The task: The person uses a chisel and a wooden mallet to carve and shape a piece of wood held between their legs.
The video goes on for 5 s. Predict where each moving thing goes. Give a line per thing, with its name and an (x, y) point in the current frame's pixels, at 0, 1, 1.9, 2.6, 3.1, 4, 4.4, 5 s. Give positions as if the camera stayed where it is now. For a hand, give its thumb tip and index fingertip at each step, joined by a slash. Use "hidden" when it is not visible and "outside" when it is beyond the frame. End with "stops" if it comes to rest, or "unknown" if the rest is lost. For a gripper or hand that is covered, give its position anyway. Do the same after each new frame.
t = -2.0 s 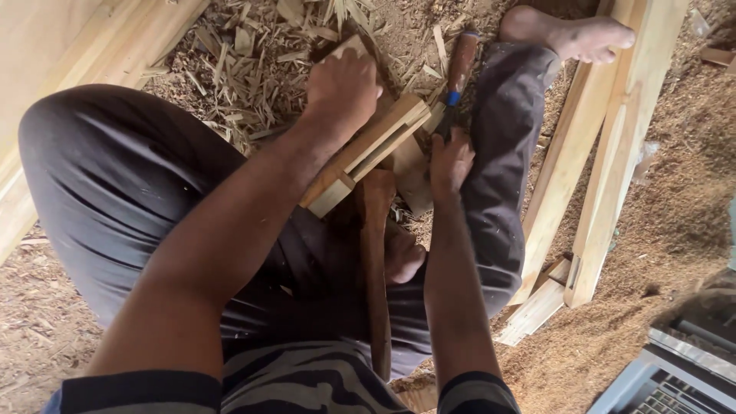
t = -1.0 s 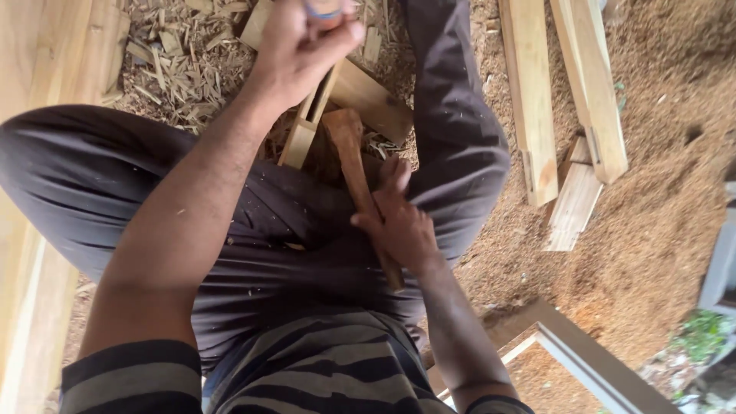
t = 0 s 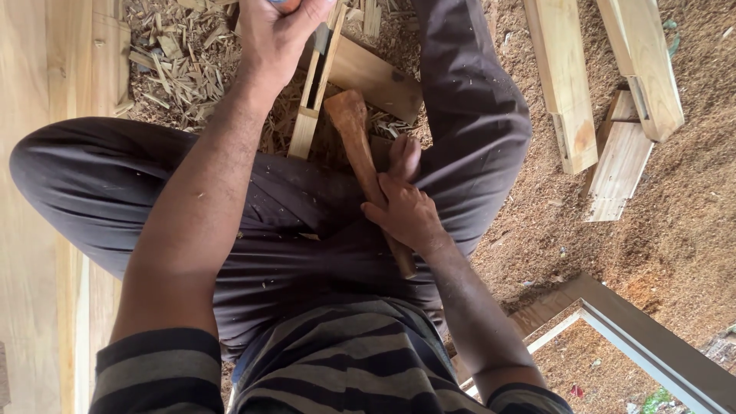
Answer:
wood-handled chisel with blue bands: (304, 14) (324, 26) (310, 18) (313, 15) (312, 11) outside outside outside
club-shaped wooden mallet: (366, 175) (370, 174) (491, 96) (435, 86) (400, 82) (358, 174) (353, 188) (353, 188)
left hand: outside/(320, 15) outside/(327, 15) (347, 3)/(327, 33) (329, 32)/(322, 3) outside outside/(287, 16) outside (368, 15)/(344, 5)
right hand: (365, 207)/(379, 184) (369, 207)/(380, 190) (447, 188)/(496, 127) (429, 160)/(469, 109) (409, 152)/(442, 100) (378, 201)/(383, 174) (382, 171)/(385, 146) (322, 53)/outside

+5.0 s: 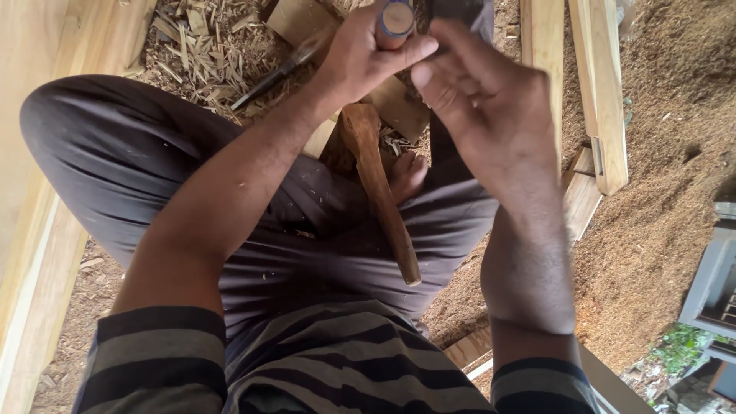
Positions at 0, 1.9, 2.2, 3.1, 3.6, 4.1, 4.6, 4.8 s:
wood-handled chisel with blue bands: (391, 30) hidden hidden hidden hidden (396, 51) stops
left hand: (429, 53)/(409, 40) (410, 71)/(409, 50) (413, 63)/(408, 51) (429, 66)/(414, 48) (434, 80)/(426, 61) (433, 67)/(414, 61) (411, 89)/(390, 92) (411, 95)/(404, 91)
right hand: (424, 72)/(435, 32) (350, 17)/(373, 21) outside/(388, 18) unknown

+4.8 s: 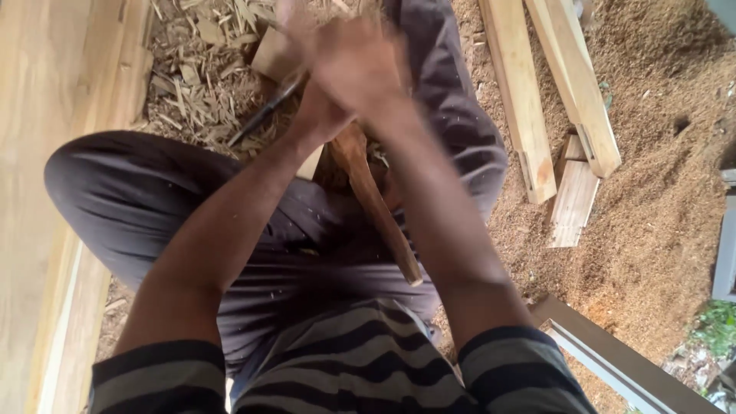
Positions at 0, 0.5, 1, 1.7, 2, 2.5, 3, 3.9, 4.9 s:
wood-handled chisel with blue bands: (341, 69) (340, 71) (345, 78) (341, 83) (309, 81) (322, 74) (324, 86) stops
left hand: (367, 103)/(360, 99) (372, 82)/(362, 76) (369, 91)/(355, 89) (370, 98)/(360, 90) (345, 81)/(323, 93) (356, 79)/(341, 81) (357, 90)/(342, 90) (351, 95)/(339, 90) (350, 92)/(342, 72)
right hand: (300, 35)/(327, 39) (377, 25)/(362, 42) unknown

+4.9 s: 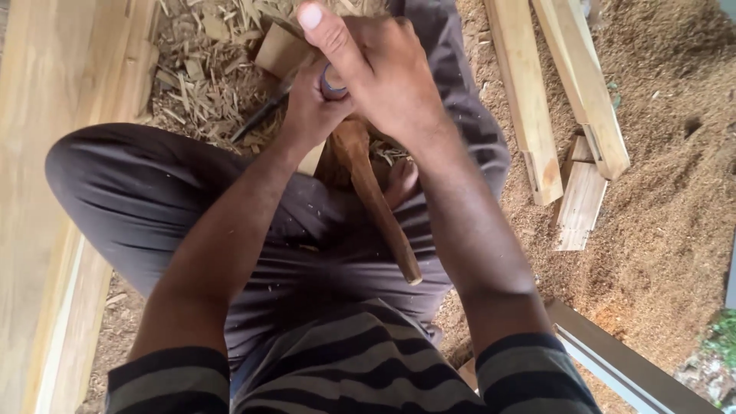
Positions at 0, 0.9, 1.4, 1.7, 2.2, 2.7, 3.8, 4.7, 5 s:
wood-handled chisel with blue bands: (332, 83) (335, 75) (337, 70) (338, 81) hidden hidden hidden (343, 60) (344, 72)
left hand: (363, 88)/(355, 67) (376, 107)/(368, 79) (369, 79)/(352, 79) (375, 85)/(361, 81) (379, 98)/(371, 90) (371, 110)/(366, 87) (365, 101)/(359, 80) (375, 74)/(359, 71) (375, 84)/(361, 80)
right hand: (323, 23)/(342, 71) (299, 47)/(320, 26) (394, 13)/(363, 15) (288, 24)/outside (284, 56)/(335, 82) (292, 79)/(330, 106) (281, 58)/(331, 83) (419, 7)/(363, 15) outside

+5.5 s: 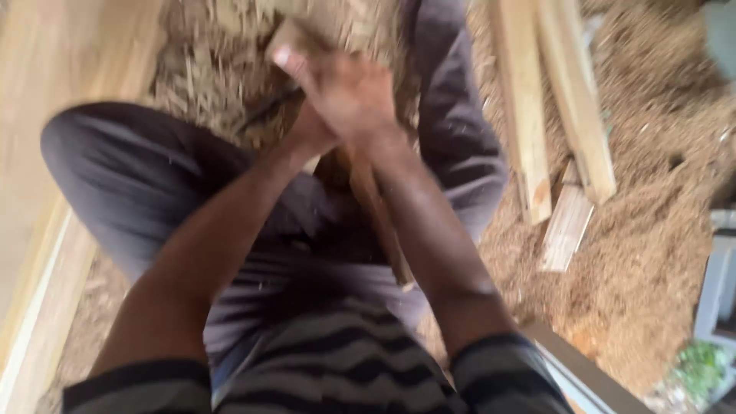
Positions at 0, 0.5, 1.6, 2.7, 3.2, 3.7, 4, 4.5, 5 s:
wood-handled chisel with blue bands: hidden hidden hidden (350, 59) (359, 54) (368, 48) (371, 55) (357, 76) (367, 74)
left hand: (374, 117)/(369, 97) (377, 114)/(375, 102) (369, 100)/(366, 82) (381, 76)/(372, 58) (374, 95)/(369, 68) (396, 67)/(391, 35) (397, 78)/(392, 53) (386, 90)/(379, 68) (391, 102)/(386, 66)
right hand: (290, 67)/(328, 96) (287, 71)/(319, 90) (306, 48)/(330, 58) (367, 17)/(366, 6) (312, 60)/(337, 91) (462, 69)/(413, 61) (463, 33)/(397, 27) (341, 22)/(368, 48) (321, 39)/(360, 59)

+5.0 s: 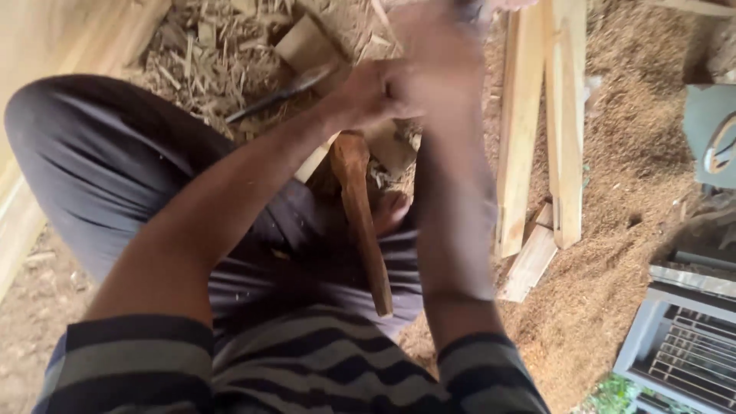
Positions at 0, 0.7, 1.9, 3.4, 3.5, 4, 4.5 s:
wood-handled chisel with blue bands: (396, 87) (396, 60) (397, 74) hidden (383, 92) (394, 72) (398, 79)
left hand: (416, 120)/(415, 84) (421, 93)/(414, 56) (406, 100)/(400, 81) (413, 114)/(407, 88) (411, 113)/(408, 92) (418, 99)/(416, 64) (420, 107)/(409, 84)
right hand: (364, 45)/(397, 73) (498, 95)/(447, 84) (415, 35)/(399, 45) (371, 23)/(377, 42) (370, 29)/(385, 54) (454, 55)/(418, 51) (424, 31)/(408, 32)

